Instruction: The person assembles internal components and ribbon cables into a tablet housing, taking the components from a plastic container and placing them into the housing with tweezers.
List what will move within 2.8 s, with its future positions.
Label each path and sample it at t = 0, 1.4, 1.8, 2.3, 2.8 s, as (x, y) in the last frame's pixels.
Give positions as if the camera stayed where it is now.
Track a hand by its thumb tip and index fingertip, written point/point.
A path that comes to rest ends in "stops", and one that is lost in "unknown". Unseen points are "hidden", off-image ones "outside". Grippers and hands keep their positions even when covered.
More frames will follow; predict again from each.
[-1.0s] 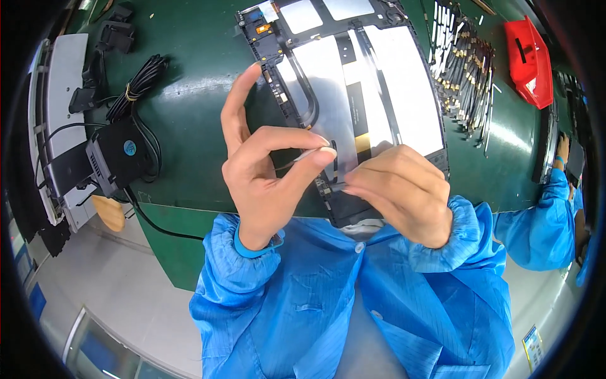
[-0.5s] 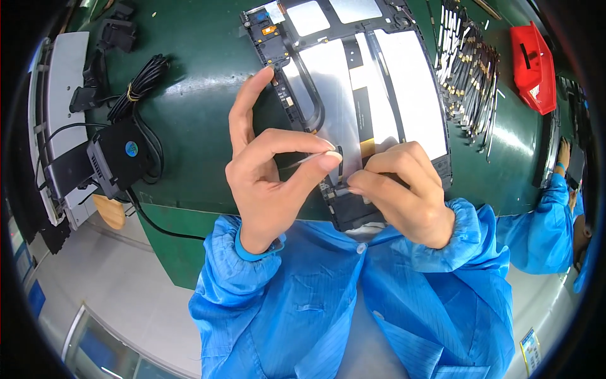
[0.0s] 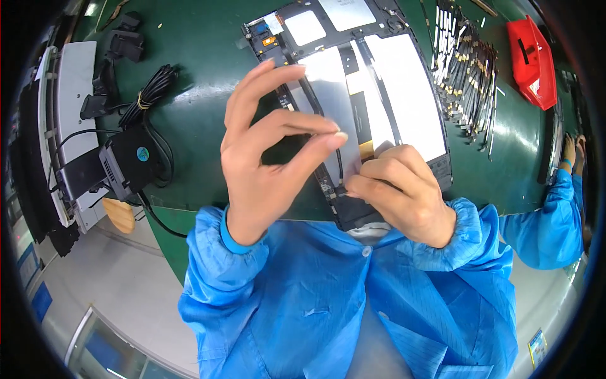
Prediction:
thin black ribbon cable: (338, 152) (346, 139) (344, 135) (343, 112) (341, 114)
left hand: (330, 140)/(323, 128) (335, 128)/(341, 121) (338, 126)/(343, 115) (345, 200)/(333, 140) (328, 128)/(336, 86)
right hand: (374, 202)/(358, 181) (366, 202)/(361, 190) (366, 201)/(362, 189) (370, 206)/(364, 192) (355, 229)/(361, 169)

